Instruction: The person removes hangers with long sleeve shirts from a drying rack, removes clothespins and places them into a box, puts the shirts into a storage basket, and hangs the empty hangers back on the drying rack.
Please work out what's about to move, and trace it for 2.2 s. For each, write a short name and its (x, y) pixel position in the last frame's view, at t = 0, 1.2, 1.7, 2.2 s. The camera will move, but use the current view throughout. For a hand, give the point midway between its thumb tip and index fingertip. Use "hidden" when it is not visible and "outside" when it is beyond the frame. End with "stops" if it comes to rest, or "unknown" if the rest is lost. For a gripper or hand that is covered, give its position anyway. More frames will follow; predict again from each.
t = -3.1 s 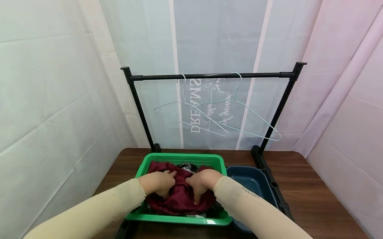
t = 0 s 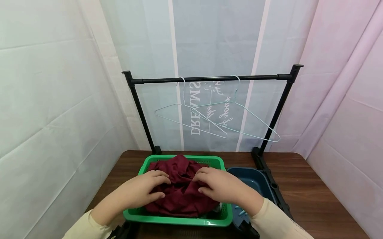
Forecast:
left hand: (170, 192) (178, 200) (176, 198) unknown
right hand: (198, 189) (222, 201) (226, 196) unknown

